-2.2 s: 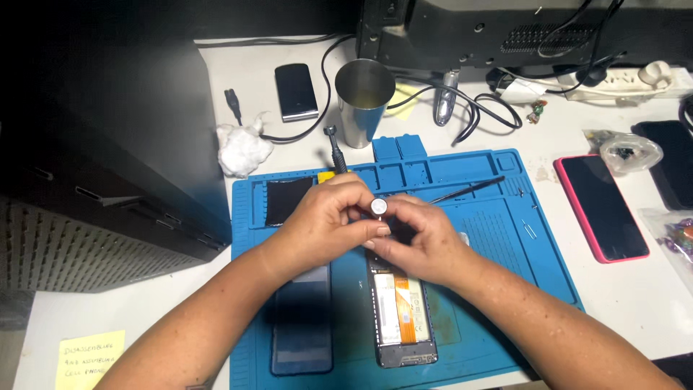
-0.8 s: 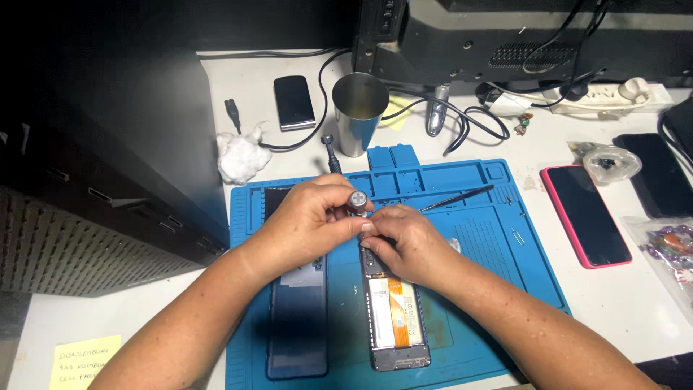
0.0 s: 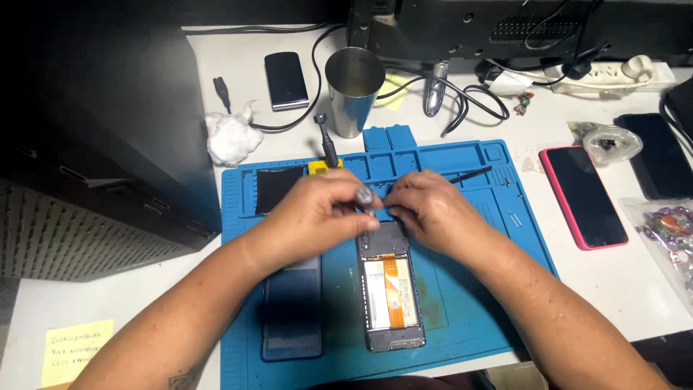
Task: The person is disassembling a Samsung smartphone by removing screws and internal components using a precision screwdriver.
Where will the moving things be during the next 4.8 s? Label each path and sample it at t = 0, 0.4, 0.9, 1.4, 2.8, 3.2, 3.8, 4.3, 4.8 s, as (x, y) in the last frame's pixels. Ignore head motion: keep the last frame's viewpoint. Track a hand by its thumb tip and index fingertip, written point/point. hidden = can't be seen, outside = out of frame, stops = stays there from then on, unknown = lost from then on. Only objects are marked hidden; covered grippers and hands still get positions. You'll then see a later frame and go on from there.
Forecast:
silver precision screwdriver: (366, 203) (366, 209) (371, 217) (370, 219) (366, 225) (373, 238) (375, 230) (375, 228) (368, 226)
left hand: (376, 218)/(380, 208) (365, 224)/(371, 211) (371, 232)/(377, 224) (371, 235)/(375, 227) (377, 245)/(364, 234) (375, 251)/(374, 248) (372, 245)/(369, 244) (377, 248)/(377, 238) (376, 252)/(373, 239)
right hand: (393, 207)/(389, 207) (390, 213)/(390, 207) (371, 250)/(369, 238) (368, 252)/(371, 242) (354, 259)/(372, 246) (359, 263)/(377, 260) (359, 258)/(368, 255) (360, 260)/(373, 254) (356, 254)/(360, 249)

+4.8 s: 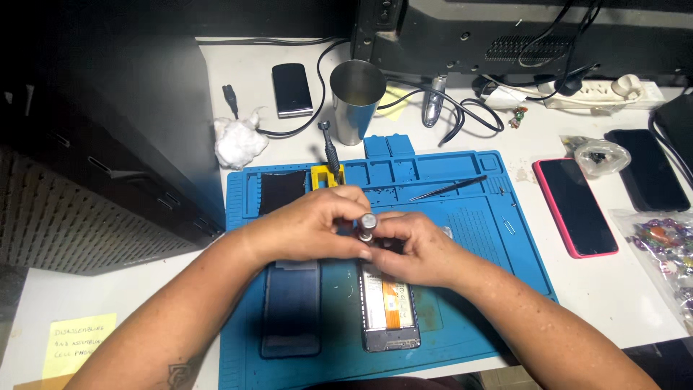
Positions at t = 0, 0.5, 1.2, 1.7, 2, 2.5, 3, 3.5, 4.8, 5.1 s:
silver precision screwdriver: (367, 229) (376, 234) (365, 216) (374, 213) (385, 214) (431, 218) (419, 226) (418, 228) (407, 232) (405, 234)
left hand: (374, 253)/(372, 241) (371, 253)/(372, 242) (364, 236)/(364, 221) (373, 231)/(379, 216) (392, 231)/(390, 216) (386, 263)/(389, 222) (383, 285)/(384, 226) (383, 287)/(384, 226) (405, 243)/(402, 237) (411, 248)/(398, 235)
right hand: (355, 255)/(359, 251) (355, 257)/(363, 257) (353, 254)/(361, 257) (385, 207)/(385, 209) (403, 237)/(398, 221) (405, 240)/(401, 229) (398, 249)/(395, 240) (396, 251)/(391, 241) (392, 262)/(403, 249) (391, 252)/(402, 245)

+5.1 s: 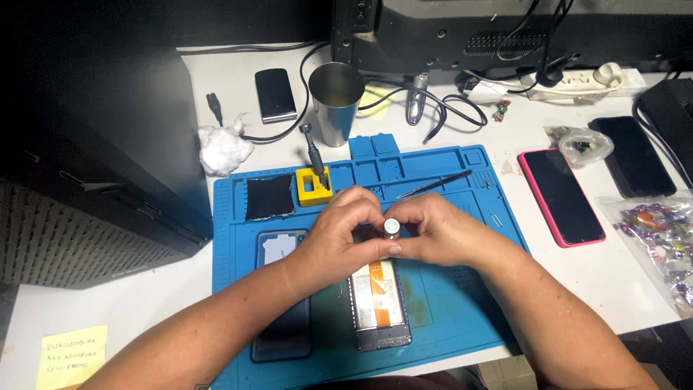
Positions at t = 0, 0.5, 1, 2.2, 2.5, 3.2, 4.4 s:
silver precision screwdriver: (391, 231) (374, 221) (384, 225) (375, 224) (382, 221) (384, 221) (407, 228)
left hand: (396, 245)/(383, 232) (393, 239)/(370, 228) (391, 243)/(380, 229) (394, 245)/(378, 230) (386, 239)/(380, 230) (390, 245)/(385, 222) (383, 284)/(380, 230)
right hand: (379, 250)/(390, 242) (374, 251)/(383, 234) (381, 258)/(386, 238) (377, 247)/(379, 238) (381, 249)/(383, 241) (380, 246)/(386, 240) (396, 251)/(388, 238)

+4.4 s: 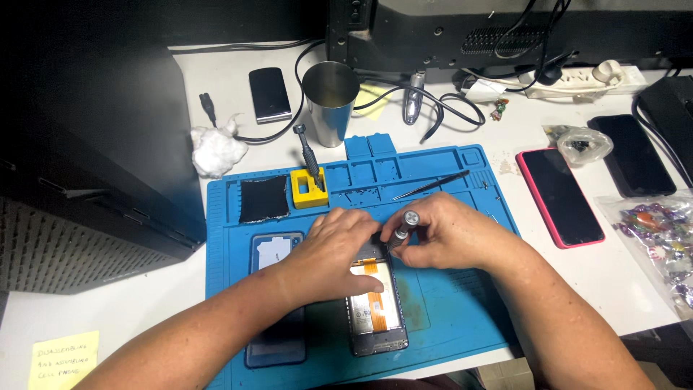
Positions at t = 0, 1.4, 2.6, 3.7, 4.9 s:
silver precision screwdriver: (403, 230) (397, 237) (403, 235) (398, 227) (355, 202)
left hand: (379, 286)/(376, 231) (409, 258)/(403, 233) (410, 256)/(403, 237) (402, 243)/(400, 232) (366, 211)/(364, 206)
right hand: (392, 253)/(384, 240) (380, 261)/(398, 251) (382, 261)/(398, 251) (392, 254)/(399, 246) (388, 262)/(380, 249)

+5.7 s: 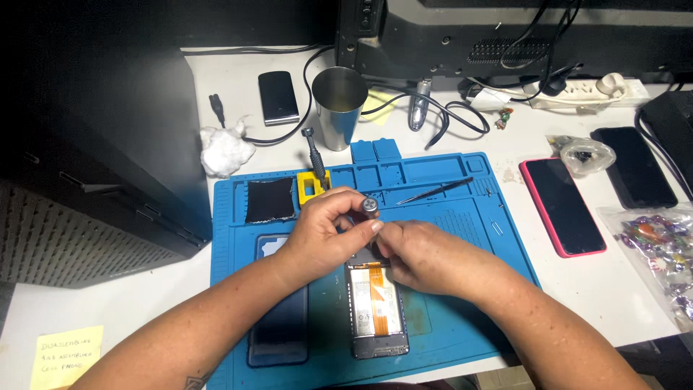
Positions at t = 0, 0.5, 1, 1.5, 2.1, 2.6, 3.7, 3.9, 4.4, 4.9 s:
silver precision screwdriver: (370, 210) (375, 214) (378, 220) (384, 226) (388, 233) (382, 232) (406, 200) (396, 218) (387, 228) (388, 219)
left hand: (376, 223)/(375, 217) (379, 224)/(380, 219) (383, 231)/(383, 225) (387, 238)/(386, 231) (403, 249)/(385, 235) (397, 248)/(377, 238) (358, 272)/(356, 222) (357, 277)/(351, 231) (355, 276)/(353, 230) (355, 265)/(357, 231)
right hand: (395, 259)/(388, 250) (405, 220)/(401, 214) (402, 221)/(398, 216) (399, 224)/(397, 220) (376, 258)/(390, 252) (381, 260)/(386, 242) (407, 220)/(401, 220) (394, 235)/(389, 225) (385, 263)/(383, 230) (384, 241)/(383, 227)

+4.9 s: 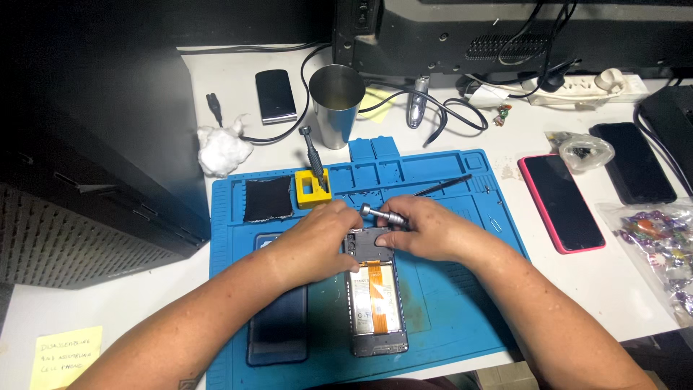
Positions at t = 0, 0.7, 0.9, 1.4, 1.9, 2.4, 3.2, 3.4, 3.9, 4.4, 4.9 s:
silver precision screwdriver: (387, 216) (384, 213) (388, 208) (397, 189) (389, 202) (397, 195) (396, 197) (393, 201) stops
black plastic motherboard cover: (369, 245) (372, 247) (372, 241) (365, 203) (359, 211) (360, 202) (360, 202) (356, 204) stops
left hand: (354, 262)/(356, 228) (355, 264)/(356, 226) (355, 259)/(355, 216) (341, 247)/(341, 224) (341, 246)/(339, 230) (340, 244)/(339, 232) (349, 239)/(364, 214) (348, 241)/(363, 219) stops
right hand: (383, 238)/(382, 224) (379, 228)/(383, 229) (381, 223)/(386, 225) (379, 198)/(387, 191) (374, 212)/(383, 208) (378, 204)/(388, 203) (379, 204)/(391, 206) (376, 207)/(388, 207) stops

